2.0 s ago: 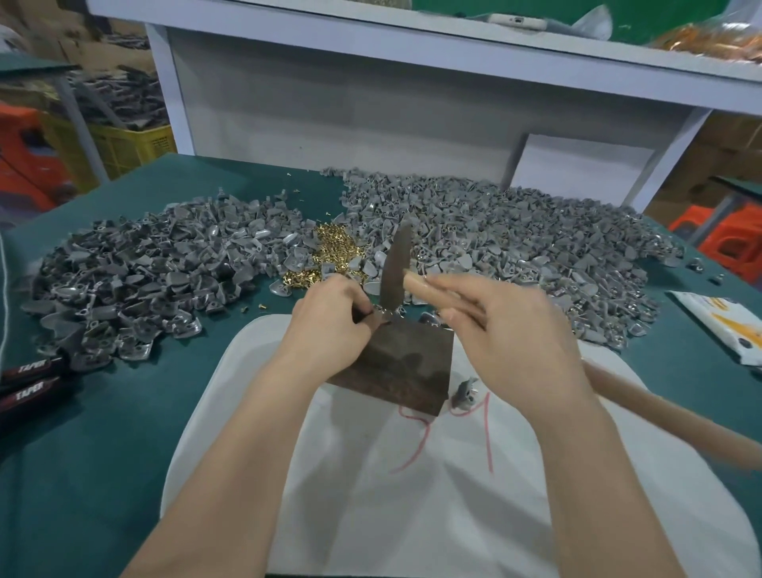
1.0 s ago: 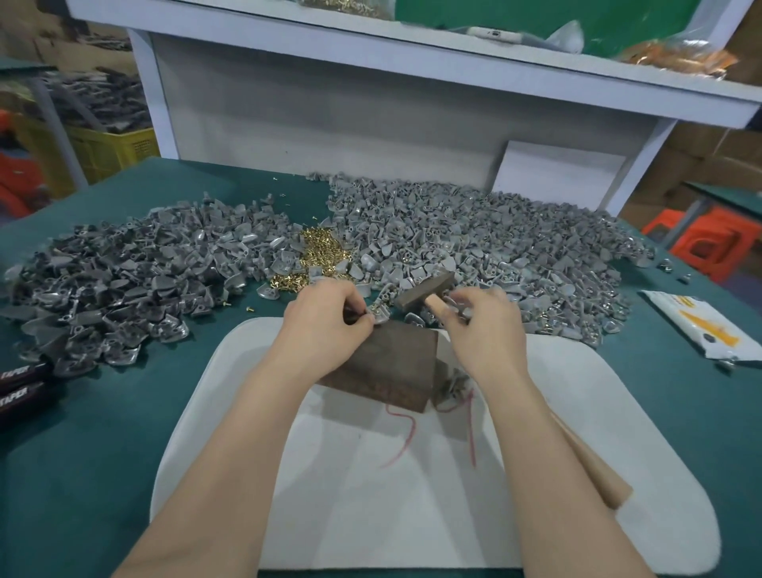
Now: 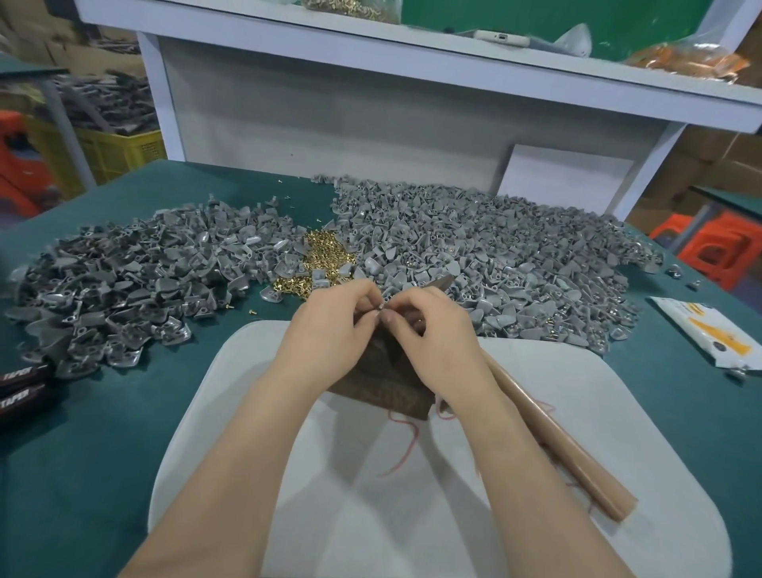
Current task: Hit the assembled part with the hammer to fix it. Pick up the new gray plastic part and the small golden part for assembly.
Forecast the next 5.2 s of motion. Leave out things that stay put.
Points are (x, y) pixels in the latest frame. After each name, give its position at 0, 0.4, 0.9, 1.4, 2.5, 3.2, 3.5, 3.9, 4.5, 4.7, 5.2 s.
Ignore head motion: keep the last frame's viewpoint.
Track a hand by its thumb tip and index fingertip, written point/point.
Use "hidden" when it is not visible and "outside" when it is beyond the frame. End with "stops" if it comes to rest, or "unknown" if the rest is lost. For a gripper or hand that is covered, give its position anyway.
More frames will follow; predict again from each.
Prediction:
small gray plastic part: hidden hidden hidden hidden hidden hidden (209, 258) (261, 252) (194, 255) (235, 247) (396, 335)
left hand: (374, 313)/(382, 308) (386, 314)/(394, 311) (389, 306)/(391, 309) (384, 318)/(397, 315) (380, 303)/(391, 312) (292, 239)/(302, 229) (213, 262)/(203, 242) (268, 257)/(263, 238) (199, 255)/(190, 241) (241, 241)/(240, 230) (398, 322)/(402, 323)
right hand: (382, 310)/(382, 310) (395, 308)/(391, 315) (398, 298)/(394, 305) (392, 326)/(392, 307) (389, 319)/(398, 311) (423, 255)/(457, 198) (284, 292)/(278, 284) (276, 261)/(261, 258) (250, 293)/(251, 308) (275, 269)/(273, 275) (423, 309)/(413, 300)

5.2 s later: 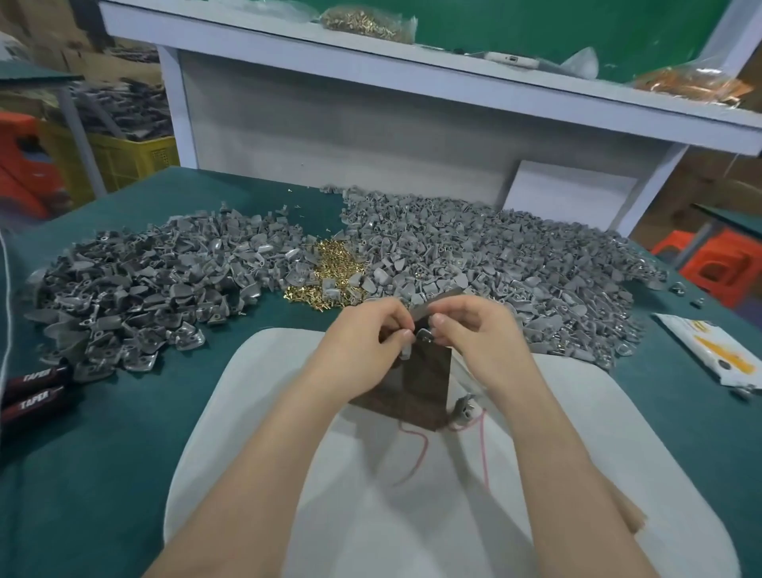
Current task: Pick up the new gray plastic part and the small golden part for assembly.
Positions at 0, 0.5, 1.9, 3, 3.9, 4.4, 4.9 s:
small gray plastic part: (407, 346) (410, 322) (405, 323) (394, 338) stops
left hand: (410, 333)/(414, 334) (411, 315)/(387, 321) (404, 308)/(411, 309) (393, 338)/(392, 342) stops
right hand: (434, 321)/(425, 312) (420, 321)/(413, 316) (411, 311)/(408, 303) (396, 333)/(391, 334) (399, 333)/(395, 336) (400, 327)/(393, 327) (404, 327)/(391, 328)

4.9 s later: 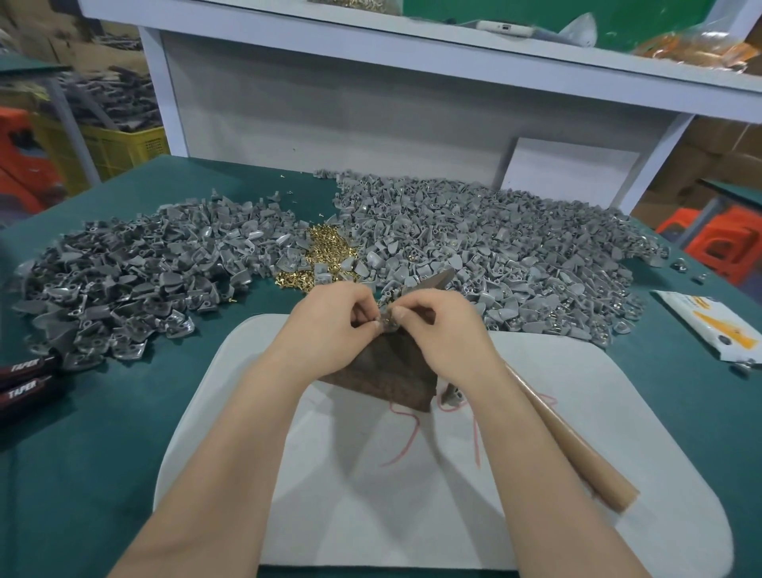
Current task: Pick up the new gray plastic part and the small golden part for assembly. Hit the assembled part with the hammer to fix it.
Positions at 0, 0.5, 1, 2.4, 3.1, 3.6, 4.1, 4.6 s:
hammer with wooden handle: (522, 384) (522, 384) (522, 384) (467, 285) (443, 298) (447, 309) (452, 289) (447, 311)
left hand: (382, 320)/(377, 323) (380, 318)/(377, 322) (377, 317)/(378, 323) (369, 308)/(367, 314) stops
right hand: (393, 309)/(381, 311) (391, 313)/(385, 316) (396, 309)/(386, 311) (460, 299)/(461, 280) (434, 302)/(422, 257) (435, 316)/(413, 272) (442, 290)/(425, 231) (437, 315)/(415, 270)

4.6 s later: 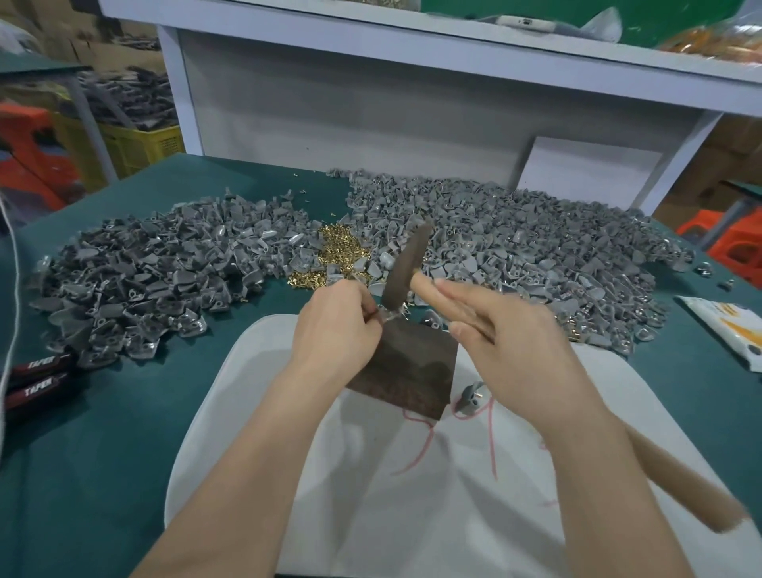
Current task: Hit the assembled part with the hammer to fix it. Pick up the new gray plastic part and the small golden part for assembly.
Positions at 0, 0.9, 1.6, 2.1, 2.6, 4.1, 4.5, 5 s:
hammer with wooden handle: (467, 317) (497, 335) (543, 393) stops
small gray plastic part: (388, 313) (382, 305) (416, 277) hidden hidden hidden hidden hidden
small gray plastic part: hidden hidden hidden hidden (267, 260) (298, 245) (350, 259) (395, 287)
left hand: (378, 308)/(378, 318) (385, 300)/(390, 305) (388, 285)/(395, 281) (277, 227)/(269, 183) (272, 254)/(259, 208) (291, 245)/(290, 232) (341, 254)/(350, 249) (419, 285)/(414, 277)
right hand: (454, 319)/(432, 273) (476, 330)/(476, 311) (416, 267)/(412, 269) unknown

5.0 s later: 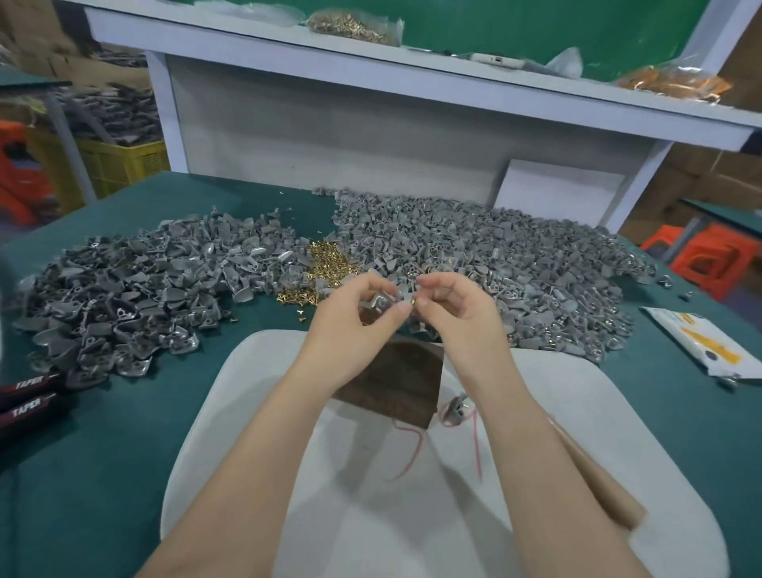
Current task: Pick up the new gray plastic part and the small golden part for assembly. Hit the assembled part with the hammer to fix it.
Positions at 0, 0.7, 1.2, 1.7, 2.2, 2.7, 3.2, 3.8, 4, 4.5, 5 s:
hammer with wooden handle: (571, 447) (571, 447) (571, 447) (571, 447) (571, 447) (571, 447) (571, 447) (469, 345) (472, 334) (455, 317) (465, 316)
small gray plastic part: (383, 303) (383, 312) (395, 309) (398, 339) (390, 339) (390, 337) (390, 335) (385, 330) stops
left hand: (406, 301)/(402, 293) (392, 307)/(395, 314) (387, 311)/(403, 288) (405, 339)/(397, 334) (392, 342)/(392, 339) (393, 342)/(393, 341) (388, 338)/(387, 338) (378, 331)/(376, 334) (381, 332)/(379, 336) (376, 327)/(370, 336) (374, 326)/(368, 336)
right hand: (417, 303)/(415, 283) (399, 307)/(397, 296) (412, 302)/(408, 304) (404, 322)/(400, 324) (399, 330)/(398, 334) (398, 327)/(395, 332) (406, 320)/(392, 316) (456, 349)/(472, 358) (462, 343)/(469, 338) (446, 315)/(431, 275) (451, 311)/(436, 274)

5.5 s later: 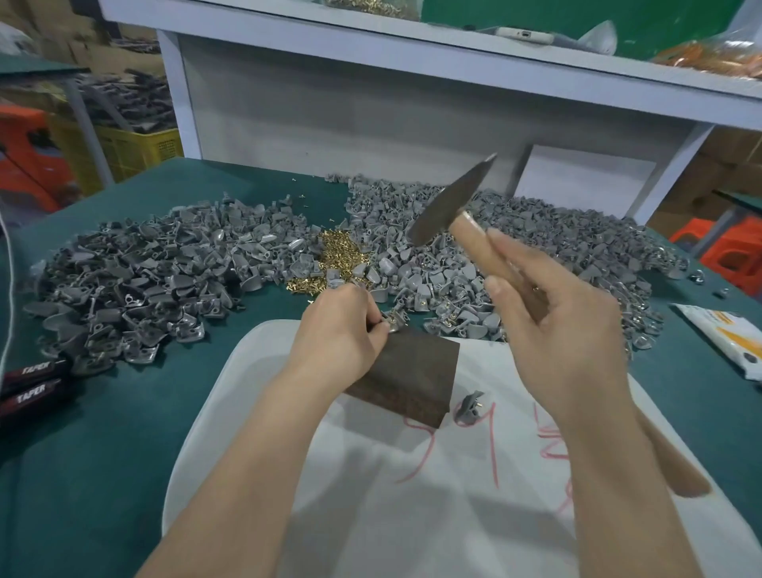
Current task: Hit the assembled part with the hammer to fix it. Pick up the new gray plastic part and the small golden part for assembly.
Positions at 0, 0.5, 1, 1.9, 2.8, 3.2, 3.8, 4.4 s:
hammer with wooden handle: (506, 272) (478, 327) (490, 348) (518, 373) stops
small gray plastic part: hidden hidden hidden (229, 250) (226, 269) (298, 251) (288, 245) (415, 333)
left hand: (381, 316)/(374, 330) (384, 319)/(379, 327) (387, 314)/(388, 325) (241, 245)/(229, 222) (239, 260)/(224, 240) (297, 254)/(298, 248) (292, 251)/(289, 243) (416, 321)/(414, 322)
right hand: (487, 280)/(480, 231) (454, 327)/(434, 292) (463, 344)/(470, 334) (283, 270)/(260, 259) (263, 265)/(269, 258) (316, 268)/(308, 236) (333, 298)/(335, 291) (470, 301)/(457, 293)

